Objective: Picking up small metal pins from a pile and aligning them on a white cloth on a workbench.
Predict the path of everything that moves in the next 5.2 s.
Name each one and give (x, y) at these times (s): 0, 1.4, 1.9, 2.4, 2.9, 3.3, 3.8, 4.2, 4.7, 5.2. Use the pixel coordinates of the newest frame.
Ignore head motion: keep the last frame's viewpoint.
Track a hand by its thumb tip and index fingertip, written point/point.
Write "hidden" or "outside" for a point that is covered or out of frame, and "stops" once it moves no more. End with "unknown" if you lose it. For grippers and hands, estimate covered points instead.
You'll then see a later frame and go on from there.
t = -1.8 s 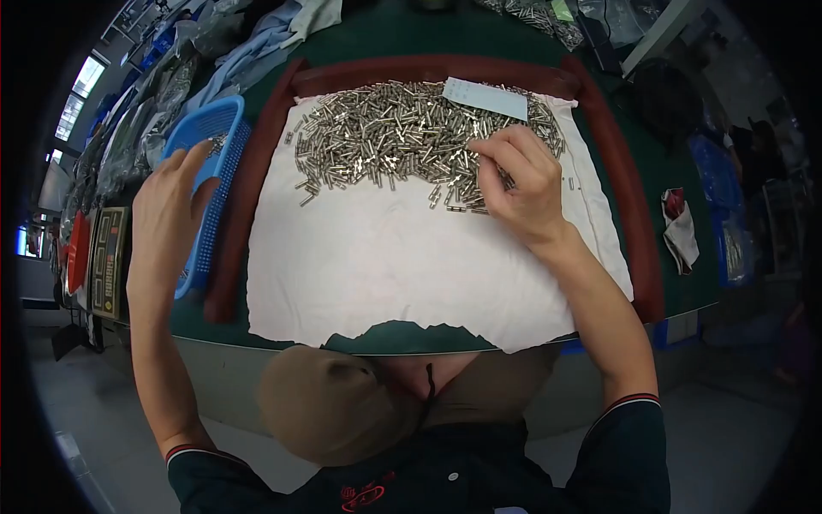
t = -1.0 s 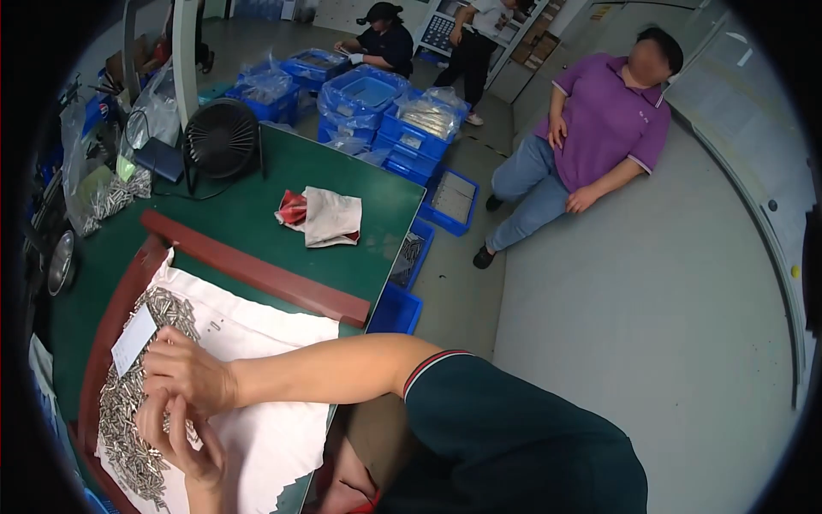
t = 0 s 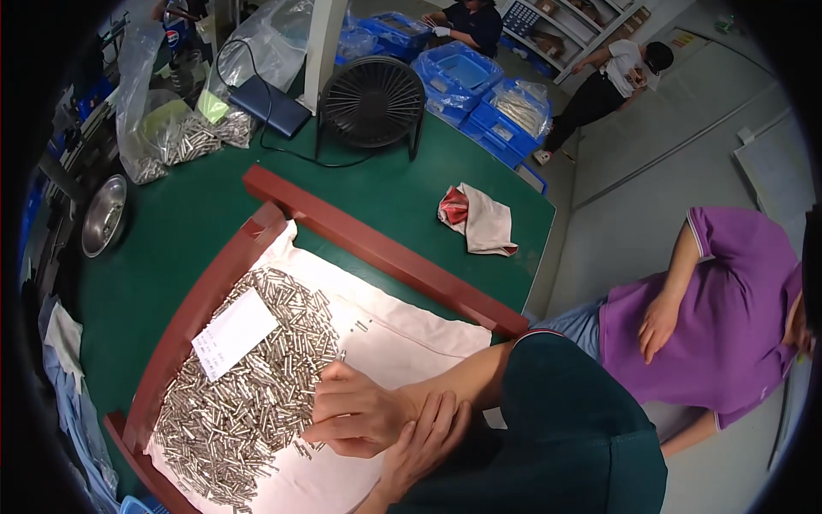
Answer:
left hand: (446, 429)/(455, 404) (457, 373)/(457, 350) (477, 390)/(472, 368) (480, 397)/(474, 361) (495, 464)/(500, 453) outside/(390, 485) (380, 473)/(354, 444) (224, 338)/(225, 286) (239, 319)/(254, 269) (232, 341)/(235, 295)
right hand: (324, 429)/(305, 437) (349, 376)/(330, 375) (342, 338)/(324, 338) (349, 309)/(327, 306) outside outside outside (449, 450)/(431, 450) (334, 324)/(307, 310) (508, 448)/(497, 450)

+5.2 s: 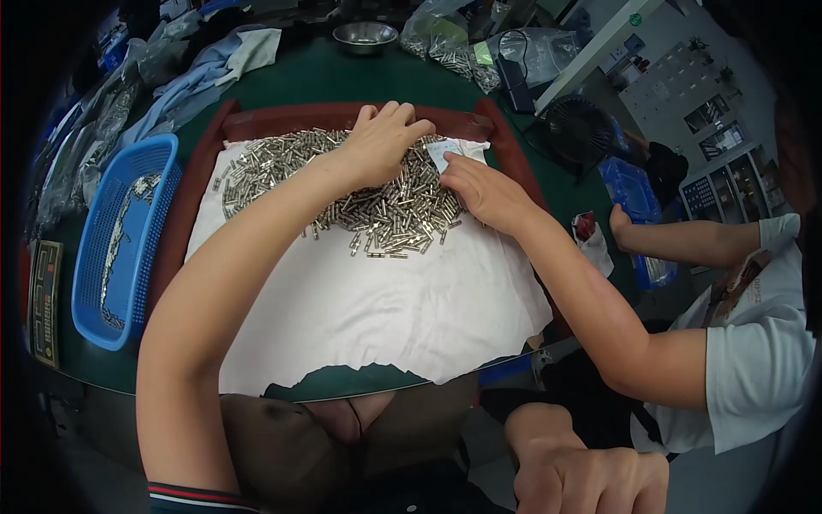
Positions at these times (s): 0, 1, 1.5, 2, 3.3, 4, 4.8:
small bunch of metal pins: hidden hidden hidden hidden (335, 266) (347, 290) (346, 290)
left hand: (389, 158)/(425, 136) (273, 243)/(296, 212) (282, 243)/(304, 219) (281, 246)/(301, 230) (317, 280)/(316, 273) (318, 294)/(319, 278) (295, 361)/(293, 296)
right hand: (475, 445)/(465, 438) outside outside outside (347, 264)/(351, 258) (374, 290)/(375, 279) (442, 403)/(434, 332)

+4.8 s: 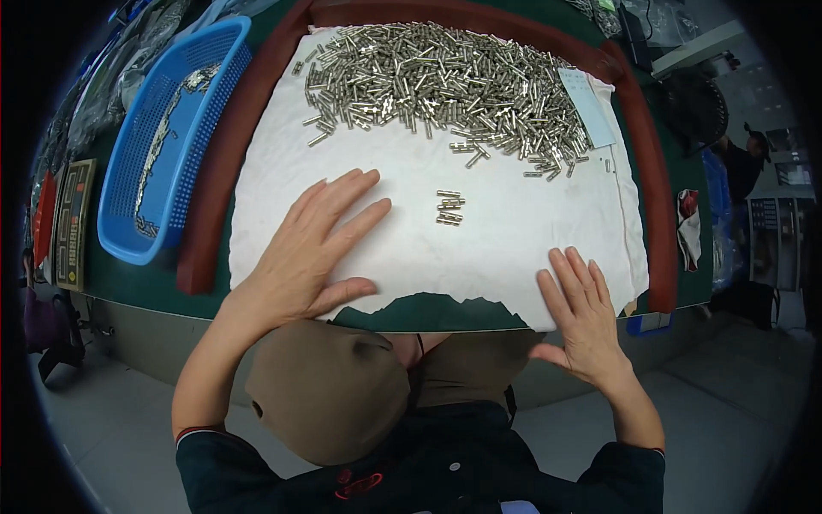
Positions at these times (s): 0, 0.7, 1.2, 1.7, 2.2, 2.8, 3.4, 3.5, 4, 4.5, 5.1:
small bunch of metal pins: (450, 208) (450, 208) (450, 208) (452, 203) (448, 207) (448, 193) (446, 227) stops
left hand: (372, 283)/(385, 204) (256, 323)/(254, 297) (308, 242)/(325, 220) (437, 220)/(441, 189) (422, 205)/(428, 181) (392, 162)/(397, 154) (354, 170)/(365, 159) (292, 228)/(307, 214) (293, 314)/(270, 279) (276, 294)/(258, 279) (284, 277)/(263, 269)
right hand: (521, 354)/(535, 273) (570, 314)/(614, 253) (513, 236)/(518, 231) (472, 212)/(477, 208) (468, 224)/(472, 193) (414, 272)/(450, 156) (498, 207)/(501, 146) (478, 142)/(471, 124) (484, 163)/(469, 153) (477, 134)/(472, 130) (481, 128)/(474, 123)

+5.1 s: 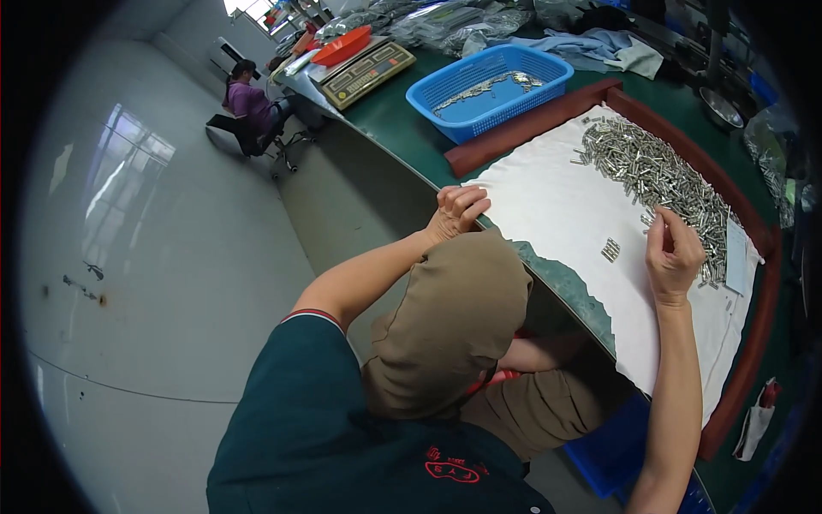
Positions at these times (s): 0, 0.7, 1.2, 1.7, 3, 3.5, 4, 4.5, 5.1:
small bunch of metal pins: (611, 251) (611, 251) (611, 251) (611, 251) (615, 241) (611, 246) (613, 245) (614, 245) (621, 233)
left hand: (486, 227)/(486, 204) (438, 226)/(455, 210) (455, 180)/(444, 158) (580, 239)/(595, 233) (596, 237)/(597, 232) (593, 235)/(598, 231) (597, 230)/(597, 225) (597, 210)/(595, 205) (599, 228)/(601, 225)
right hand: (657, 218)/(654, 210) (668, 226)/(665, 219) (669, 234)/(667, 226) (636, 254)/(643, 265) (623, 261)/(630, 261) (617, 267)/(619, 244) (621, 260)/(629, 245) (555, 291)/(621, 231) (640, 253)/(641, 251)

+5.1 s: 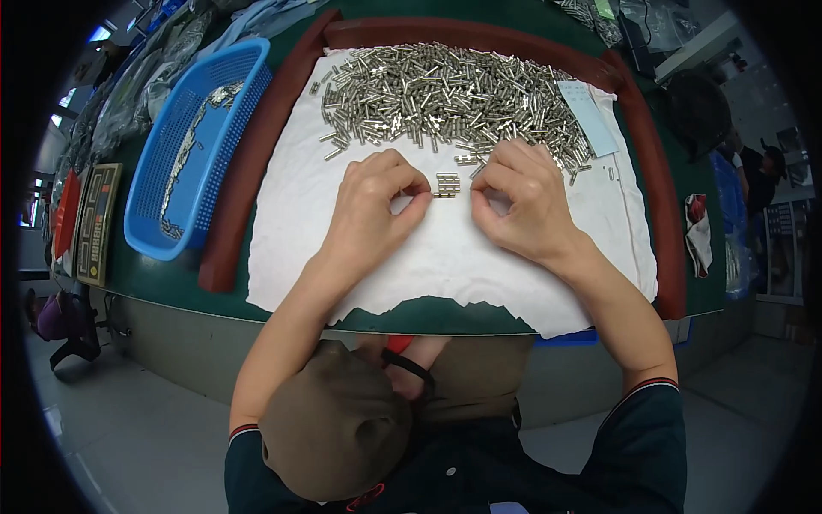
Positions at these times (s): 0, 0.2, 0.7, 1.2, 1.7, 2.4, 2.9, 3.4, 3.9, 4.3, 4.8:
small bunch of metal pins: (447, 186) (448, 184) (447, 185) (446, 193) hidden hidden hidden hidden (448, 167) (438, 160) (424, 158)
left hand: (416, 198)/(416, 193) (421, 197)/(418, 192) (427, 201)/(437, 168) (434, 212)/(444, 183) (430, 207)/(436, 189) (421, 195)/(426, 187) (425, 190)/(426, 183) (429, 190)/(432, 180) (446, 168)/(452, 182) (432, 159)/(449, 172) (410, 148)/(441, 158)
right hand: (483, 190)/(485, 190) (474, 195)/(476, 195) (481, 179)/(485, 182) (481, 174)/(484, 177) (495, 153)/(497, 158) (495, 149)/(496, 147) (493, 153)/(494, 158) (477, 171)/(479, 171) (444, 199)/(455, 163) (446, 202)/(452, 187) (470, 206)/(471, 196)

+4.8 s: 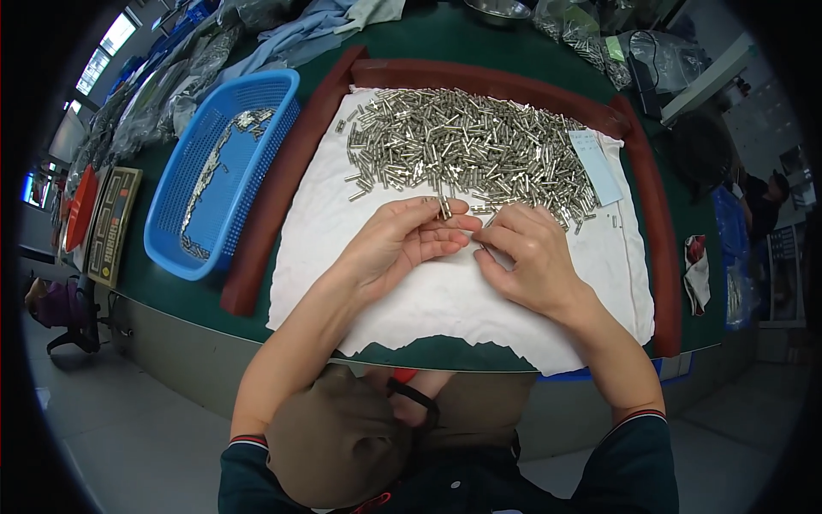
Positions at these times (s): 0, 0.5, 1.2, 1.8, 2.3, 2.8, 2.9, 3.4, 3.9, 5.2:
small bunch of metal pins: (444, 208) (457, 227) (438, 230) hidden hidden hidden hidden hidden hidden hidden
small bunch of metal pins: hidden hidden hidden hidden hidden (488, 216) (480, 220) (481, 227) (482, 234) (479, 254)
left hand: (432, 198)/(459, 208) (445, 213)/(474, 228) (437, 217)/(454, 242) (200, 120)/(192, 99) (424, 213)/(421, 201) (477, 228)/(471, 208) (470, 227)/(467, 211) (453, 228)/(462, 215) (454, 231)/(466, 220) (470, 264)/(474, 244)
right hand: (484, 253)/(484, 244) (494, 231)/(497, 224) (505, 208)/(497, 209) (503, 209)/(496, 212) (521, 197)/(518, 195) (508, 225)/(511, 222) (508, 231)/(511, 230) (501, 237)/(505, 235) (506, 238)/(489, 226) (515, 216)/(515, 214)

